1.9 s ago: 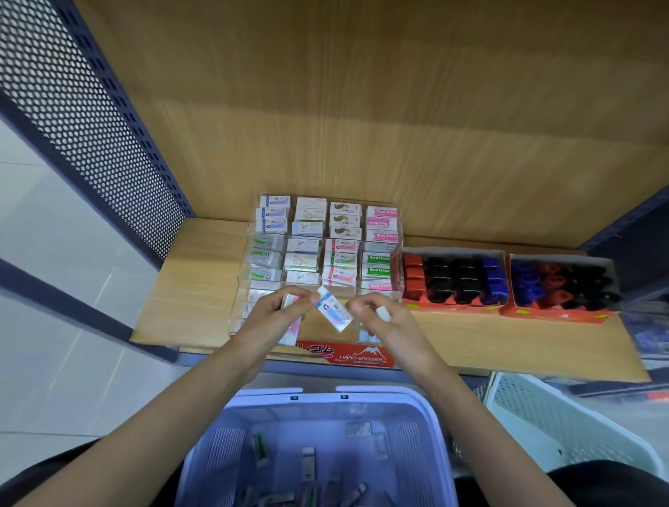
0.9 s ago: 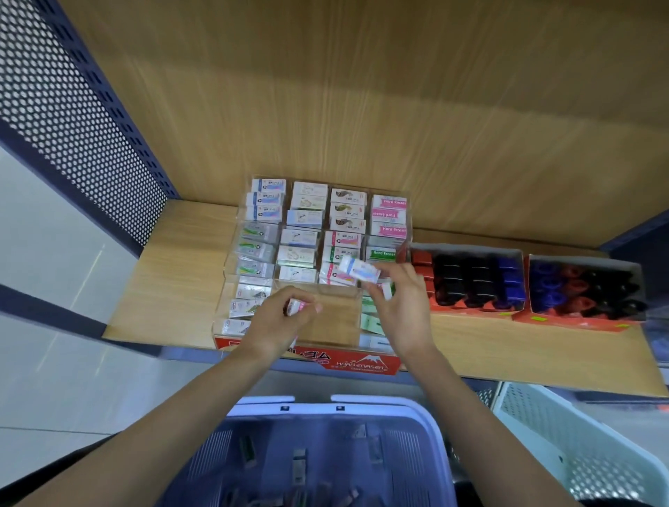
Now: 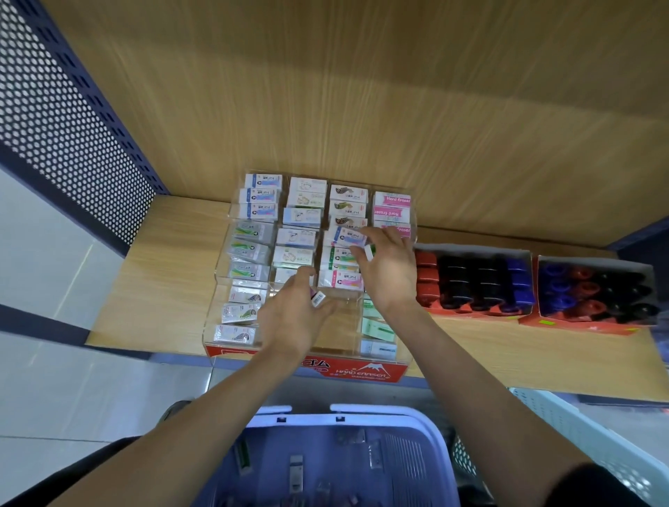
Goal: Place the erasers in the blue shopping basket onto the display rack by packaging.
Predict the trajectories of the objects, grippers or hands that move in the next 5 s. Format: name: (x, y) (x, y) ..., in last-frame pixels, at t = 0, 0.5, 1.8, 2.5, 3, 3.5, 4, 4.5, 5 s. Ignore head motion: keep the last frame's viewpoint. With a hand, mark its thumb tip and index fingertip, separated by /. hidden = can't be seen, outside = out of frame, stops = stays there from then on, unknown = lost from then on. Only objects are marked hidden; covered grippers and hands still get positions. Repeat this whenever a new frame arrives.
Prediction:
green Hard Eraser: (369, 252) (376, 255) (382, 335) (377, 284) (385, 288) stops
pink Hard Eraser: (317, 298) (316, 295) (315, 367) (302, 324) (329, 307) (352, 310) (353, 351) (363, 339) (388, 260)
pink Hard Eraser: hidden hidden (305, 401) (301, 343) (305, 330) (302, 320) (333, 335) (355, 345) (386, 254)
left hand: (339, 287)/(312, 264) (338, 285)/(314, 270) (356, 362)/(356, 360) (304, 307)/(314, 309) (312, 304)/(315, 290) (301, 307)/(299, 307) (348, 356)/(348, 340) (356, 338)/(355, 324) (325, 323)/(327, 319)
right hand: (356, 247)/(362, 232) (360, 261)/(372, 226) (379, 333)/(373, 318) (379, 280)/(376, 269) (334, 316)/(338, 305) (363, 310)/(371, 293) (335, 334)/(339, 310) (358, 354)/(343, 319) (393, 266)/(388, 243)

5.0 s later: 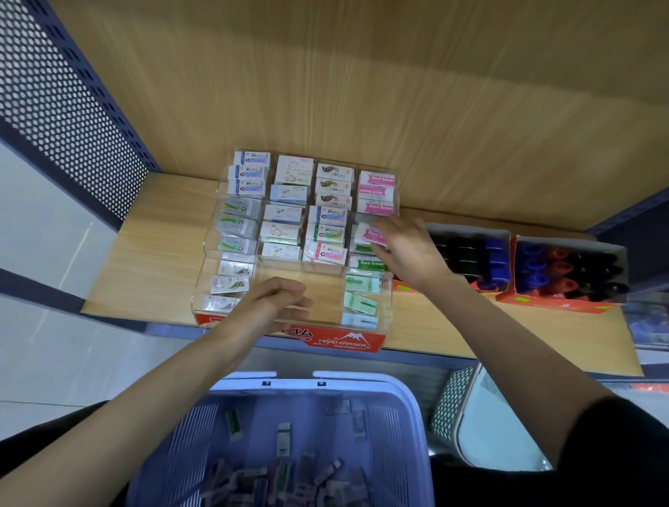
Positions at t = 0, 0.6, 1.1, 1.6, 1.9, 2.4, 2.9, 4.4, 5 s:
green Hard Eraser: hidden hidden hidden hidden hidden hidden (311, 425) (303, 424) (281, 424)
pink Hard Eraser: hidden hidden hidden hidden hidden hidden (293, 462) (304, 443) (331, 482)
blue Hard Eraser: hidden hidden hidden hidden hidden hidden hidden (265, 452) (232, 455)
green Hard Eraser: hidden hidden hidden hidden hidden hidden hidden (262, 426) (235, 431)
white eraser with orange picture: hidden hidden hidden hidden hidden hidden hidden (241, 469) (205, 498)
left hand: (306, 291)/(309, 289) (306, 292)/(314, 293) (302, 304)/(311, 306) (234, 468)/(239, 457) outside/(253, 489) (263, 500)/(251, 455) (288, 468)/(268, 416) (274, 436)/(276, 420) (257, 437)/(258, 427)
right hand: (375, 242)/(372, 220) (394, 253)/(381, 243) (392, 259)/(376, 243) (326, 468)/(318, 437) outside/(286, 453) outside/(282, 461) (290, 437)/(316, 403) (299, 427)/(303, 418) (322, 452)/(313, 419)

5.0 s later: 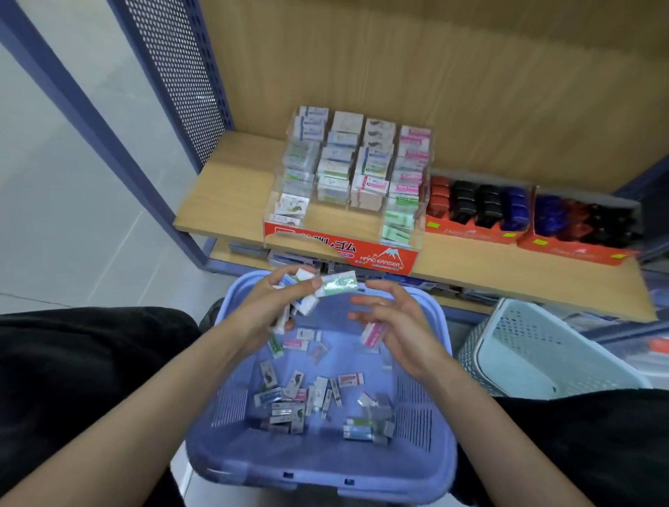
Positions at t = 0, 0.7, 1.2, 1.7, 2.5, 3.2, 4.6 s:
green Hard Eraser: (337, 283) (394, 212) (407, 186) (406, 189) stops
pink Hard Eraser: (373, 333) (425, 223) (417, 207) (410, 190) (429, 200) (391, 238) (447, 205)
blue Hard Eraser: (301, 295) (344, 210) (351, 187) (352, 187) (381, 203) (366, 208) (402, 177)
green Hard Eraser: (304, 277) (347, 190) (349, 168) (349, 180) (331, 186) (335, 212) (419, 174)
white eraser with orange picture: (280, 321) (323, 229) (331, 206) (334, 208) (315, 220) (317, 244) (333, 228)
left hand: (321, 283)/(321, 278) (366, 184)/(362, 191) (358, 175)/(360, 162) (363, 175)/(361, 160) (361, 171)/(350, 185) (361, 210)/(357, 215) (355, 207)/(351, 204)
right hand: (367, 312)/(361, 286) (397, 222)/(395, 203) (413, 189)/(411, 177) (379, 163)/(374, 174) (396, 184)/(386, 184) (366, 213)/(362, 213) (424, 178)/(432, 176)

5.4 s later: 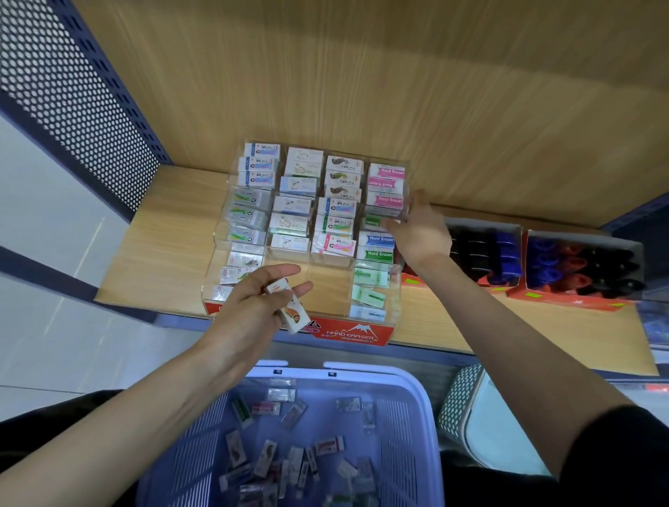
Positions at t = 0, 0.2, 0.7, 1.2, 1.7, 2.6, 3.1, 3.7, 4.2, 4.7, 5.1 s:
pink Hard Eraser: (401, 242) (394, 232) (322, 264) (368, 255) (376, 252) stops
white eraser with orange picture: (289, 306) (285, 316) (280, 324) (292, 324) (298, 296) (245, 261) (245, 261) (236, 259) (241, 263) stops
left hand: (292, 292)/(305, 268) (289, 293)/(307, 275) (305, 270)/(313, 283) (303, 307)/(308, 291) (296, 286)/(297, 262) (205, 314)/(204, 307) (199, 314)/(199, 307) (205, 313)/(211, 310) (268, 480)/(262, 455) outside/(271, 451) (273, 461)/(274, 414)
right hand: (385, 217)/(401, 205) (395, 222)/(398, 203) (322, 269)/(328, 230) (372, 254)/(371, 235) (381, 244)/(381, 235) (264, 284)/(258, 271) (266, 295)/(255, 288) (239, 278)/(238, 261) (315, 444)/(309, 422) (303, 492)/(299, 437) (293, 474)/(309, 425)

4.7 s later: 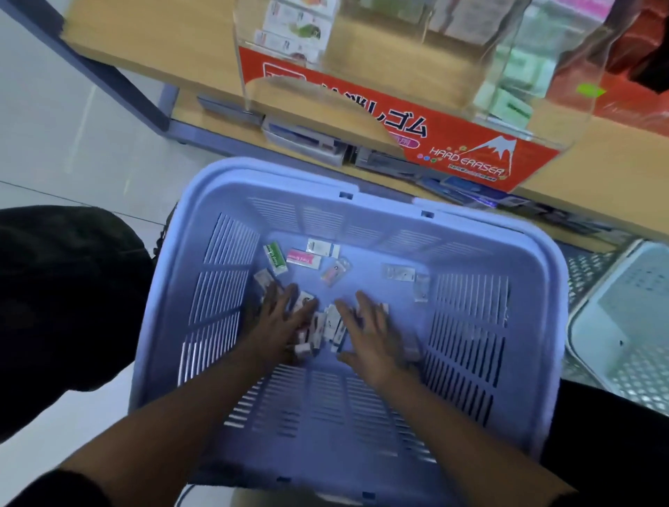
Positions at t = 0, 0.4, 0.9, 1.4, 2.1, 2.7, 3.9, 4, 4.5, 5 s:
white eraser with green stripe: hidden hidden (348, 307) (363, 313) (389, 386) (415, 412) (472, 58) (496, 21) outside outside
white eraser with blue edge: hidden hidden (369, 273) (394, 262) (461, 294) hidden (544, 103) (548, 82) outside outside
bunch of picture and blue-label erasers: hidden hidden (309, 297) (323, 307) (320, 394) (292, 390) (268, 174) (274, 154) (344, 2) outside
left hand: (303, 362)/(305, 304) (307, 314)/(312, 268) (325, 298)/(318, 266) (338, 273)/(335, 262) (387, 379)/(359, 355) (377, 352)/(348, 342) (345, 79)/(345, 85) (356, 53)/(358, 60) outside outside
right hand: (338, 348)/(340, 296) (328, 330)/(350, 286) (355, 284)/(366, 261) (373, 272)/(392, 245) (426, 296)/(476, 264) (457, 279)/(440, 293) (421, 128)/(463, 60) (435, 116)/(469, 39) outside outside

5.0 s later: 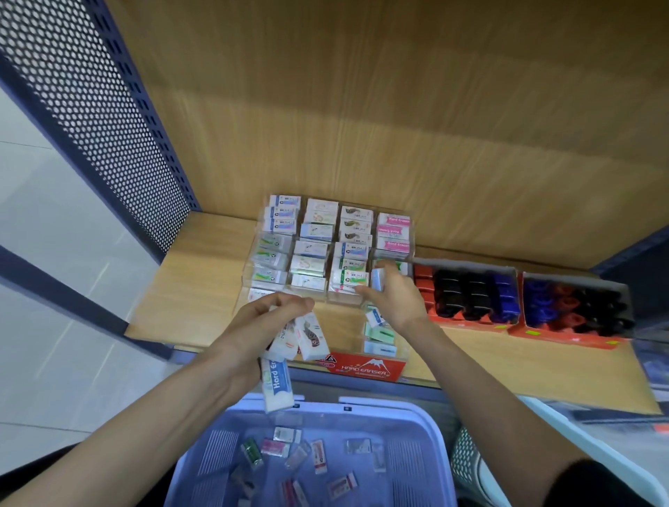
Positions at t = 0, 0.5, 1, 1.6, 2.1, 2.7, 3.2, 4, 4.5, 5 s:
white eraser with green stripe: (351, 278) (346, 282) (346, 282) (346, 282) (346, 282) (348, 281) (348, 292) (335, 311) stops
white eraser with pale blue label: (374, 316) (366, 333) (345, 348) (332, 343) (338, 318) (334, 317) (334, 317) (334, 317) hidden hidden
white eraser with blue edge: (377, 279) (380, 287) (373, 289) (373, 343) hidden hidden (372, 305) hidden hidden (354, 335)
bunch of picture and blue-label erasers: (292, 350) (292, 355) (296, 384) (279, 379) (267, 370) (267, 374) stops
left hand: (315, 304)/(308, 307) (318, 309)/(311, 316) (339, 340)/(337, 341) (313, 343)/(314, 343) (297, 330)/(296, 335) (298, 333)/(299, 335) (299, 334)/(299, 336) (296, 335)/(299, 335) (300, 334)/(301, 333) (301, 332)/(303, 332)
right hand: (359, 284)/(375, 270) (361, 278)/(369, 283) (351, 275)/(360, 280) (345, 347)/(343, 325) (354, 348)/(357, 332) (352, 291)/(355, 264) (356, 303)/(359, 279) (370, 343)/(358, 320) (374, 356)/(357, 326) (346, 337)/(332, 316)

